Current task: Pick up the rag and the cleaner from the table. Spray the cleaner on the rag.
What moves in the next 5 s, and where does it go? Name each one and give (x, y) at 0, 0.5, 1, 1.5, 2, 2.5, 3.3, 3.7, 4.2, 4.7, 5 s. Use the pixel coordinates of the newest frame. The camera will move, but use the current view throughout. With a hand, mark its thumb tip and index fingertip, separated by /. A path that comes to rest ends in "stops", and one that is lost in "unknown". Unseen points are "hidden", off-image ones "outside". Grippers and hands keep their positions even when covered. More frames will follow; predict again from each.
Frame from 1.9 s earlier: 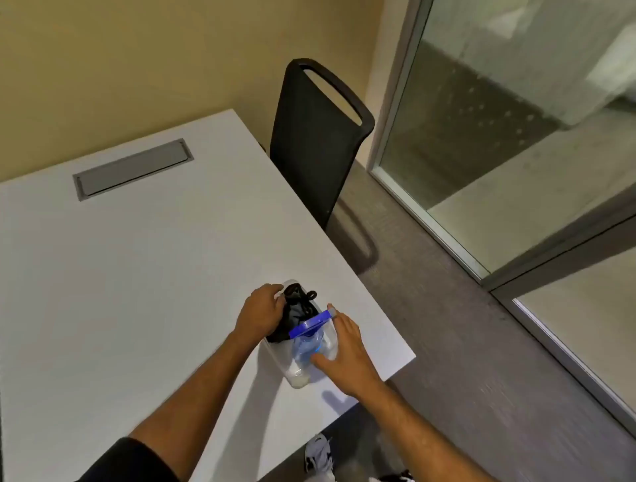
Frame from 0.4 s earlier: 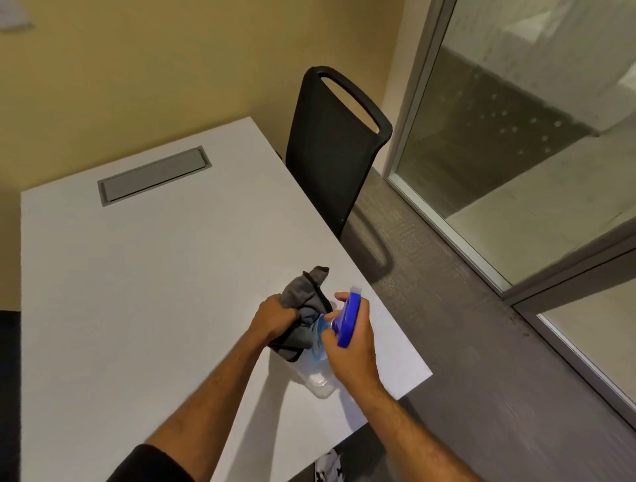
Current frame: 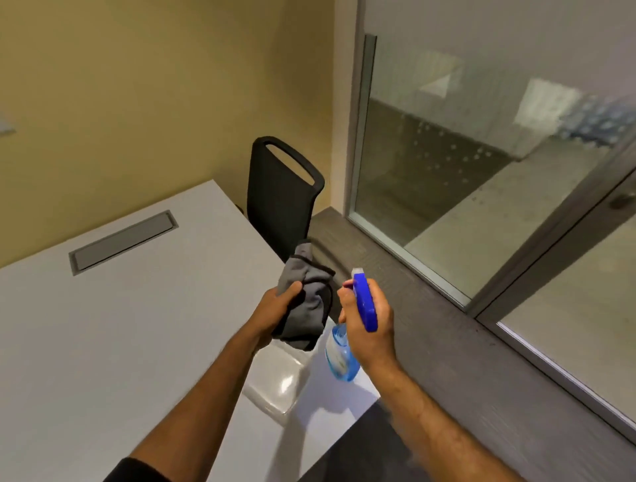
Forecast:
gray rag with black trim: (304, 298) (504, 246) outside outside outside outside outside outside outside (551, 210) (419, 223)
blue cleaner spray bottle: (349, 336) outside outside outside outside outside outside outside outside outside (586, 328)
left hand: (301, 281)/(305, 288) (504, 234)/(499, 233) outside outside outside outside outside outside outside (543, 193)/(537, 193) (407, 205)/(404, 206)
right hand: (343, 288)/(344, 290) (626, 295)/(610, 313) outside outside outside outside outside outside outside outside (502, 281)/(510, 268)

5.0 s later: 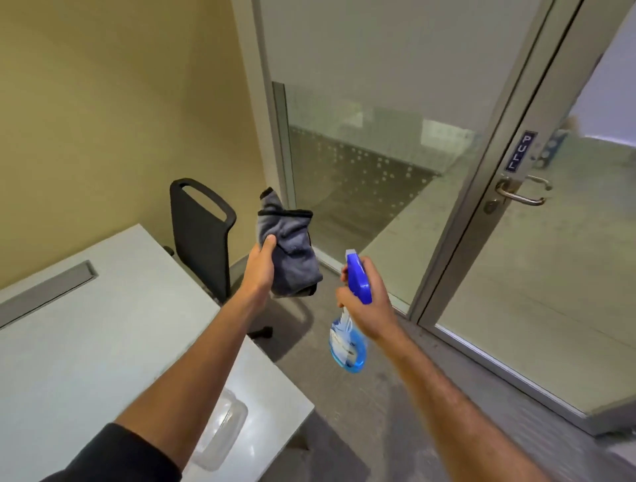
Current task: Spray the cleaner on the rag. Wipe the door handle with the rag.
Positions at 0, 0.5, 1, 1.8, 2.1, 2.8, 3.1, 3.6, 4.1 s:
gray rag with black trim: (290, 248) (203, 289) (222, 293) (367, 265) (437, 252) (515, 199) (545, 185) (563, 167) (531, 152)
blue cleaner spray bottle: (349, 323) (231, 362) (248, 381) (294, 391) hidden hidden hidden hidden hidden
left hand: (273, 234)/(279, 235) (187, 274)/(198, 275) (205, 275)/(216, 277) (363, 249)/(371, 253) (434, 259)/(436, 248) (506, 193)/(519, 181) (529, 159)/(539, 146) (532, 132)/(563, 122) (540, 121)/(576, 113)
right hand: (338, 291)/(343, 279) (238, 352)/(251, 340) (241, 384)/(254, 358) (371, 258)/(386, 260) (435, 248)/(438, 249) (519, 196)/(505, 201) (549, 182)/(553, 182) (540, 167)/(574, 163) (513, 162)/(538, 148)

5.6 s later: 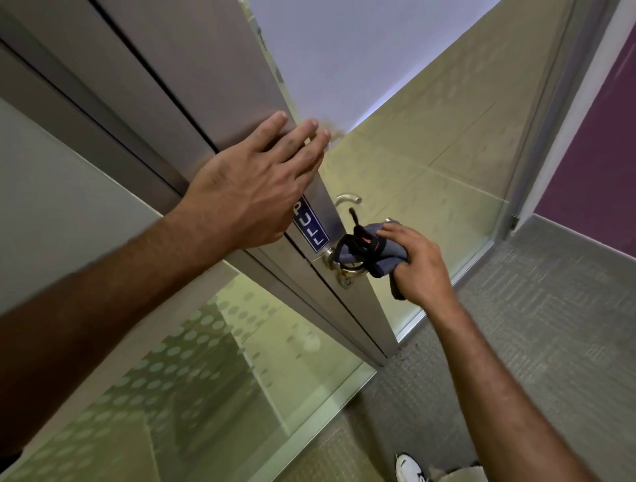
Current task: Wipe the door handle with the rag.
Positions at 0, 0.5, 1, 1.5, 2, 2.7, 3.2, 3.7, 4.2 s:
gray rag with black trim: (372, 252) (381, 273) (366, 264) (372, 271) (368, 272) (364, 281) (356, 270) (355, 267) (397, 247)
left hand: (303, 198)/(326, 135) (306, 205)/(328, 135) (311, 217)/(333, 148) (318, 216)/(334, 149) (318, 217)/(333, 149) (334, 229)/(346, 166) (337, 245)/(355, 186) (341, 250)/(355, 190) (348, 246)/(355, 189)
right hand: (404, 265)/(383, 232) (371, 302)/(359, 295) (346, 305)/(336, 298) (356, 285)/(369, 272) (362, 296)/(366, 270) (371, 296)/(360, 278) (346, 282)/(352, 263) (349, 286)/(352, 268) (390, 253)/(395, 246)

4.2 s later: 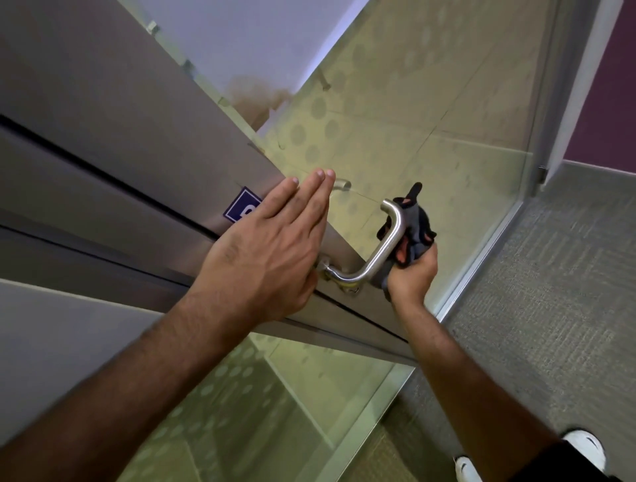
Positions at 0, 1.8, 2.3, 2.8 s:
gray rag with black trim: (407, 235) hidden hidden (443, 275)

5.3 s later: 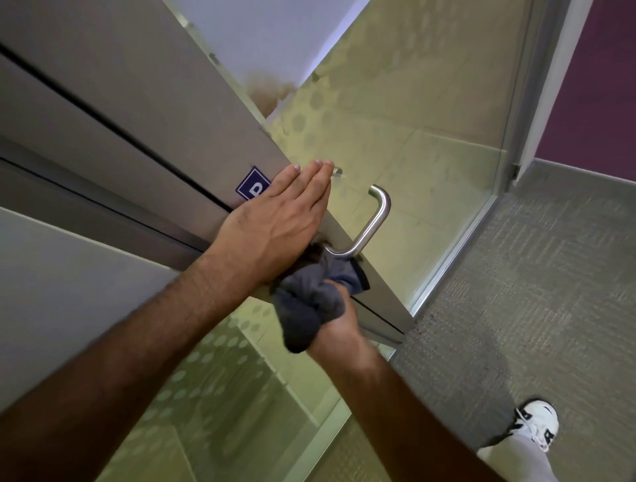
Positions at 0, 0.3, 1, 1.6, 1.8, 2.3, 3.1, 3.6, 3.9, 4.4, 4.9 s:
gray rag with black trim: (313, 293) (327, 287) (348, 264) (379, 275) (403, 205) (364, 201) (306, 235) (302, 207) (352, 239) (387, 175) (365, 233)
left hand: (311, 210)/(337, 165) (311, 214)/(335, 167) (311, 215)/(333, 167) (313, 217)/(333, 168) (316, 215)/(333, 168) (315, 221)/(333, 174) (254, 185)/(256, 112) (240, 186)/(259, 124) (288, 218)/(306, 166) (294, 216)/(309, 168) (288, 212)/(310, 167)
right hand: (303, 253)/(310, 288) (300, 273)/(342, 292) (346, 274)/(341, 268) (379, 275)/(374, 256) (392, 224)/(394, 196) (381, 193)/(363, 186) (301, 252)/(288, 232) (290, 215)/(286, 210) (355, 267)/(341, 268) (395, 184)/(388, 170) (354, 260)/(354, 251)

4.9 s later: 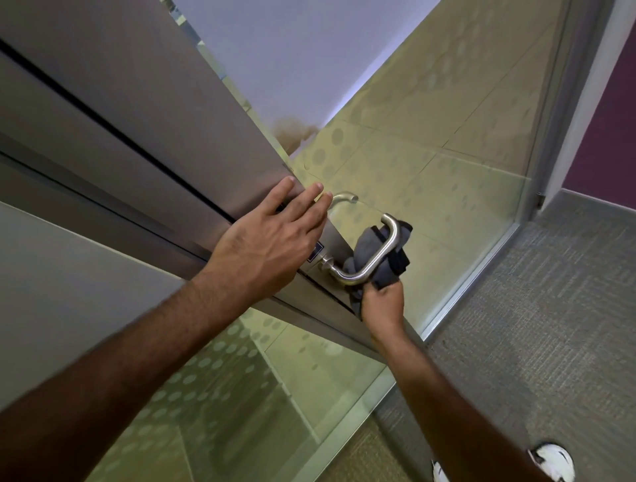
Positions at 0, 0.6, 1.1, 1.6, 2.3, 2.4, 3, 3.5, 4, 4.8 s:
gray rag with black trim: (377, 258) (390, 256) (352, 260) (385, 220) (358, 299) (370, 308) (409, 219) (348, 311) (384, 227) (356, 278)
left hand: (304, 238)/(327, 197) (305, 239)/(328, 201) (301, 240)/(328, 204) (297, 237)/(320, 205) (305, 239)/(323, 204) (306, 241)/(323, 204) (308, 241)/(323, 204) (310, 240)/(327, 202) (307, 240)/(323, 207) (305, 241)/(319, 207)
right hand: (364, 283)/(365, 276) (393, 270)/(390, 244) (345, 282)/(327, 269) (396, 233)/(379, 203) (369, 290)/(355, 285) (374, 301)/(362, 292) (416, 231)/(404, 222) (356, 340)/(334, 291) (404, 220)/(380, 216) (355, 292)/(350, 298)

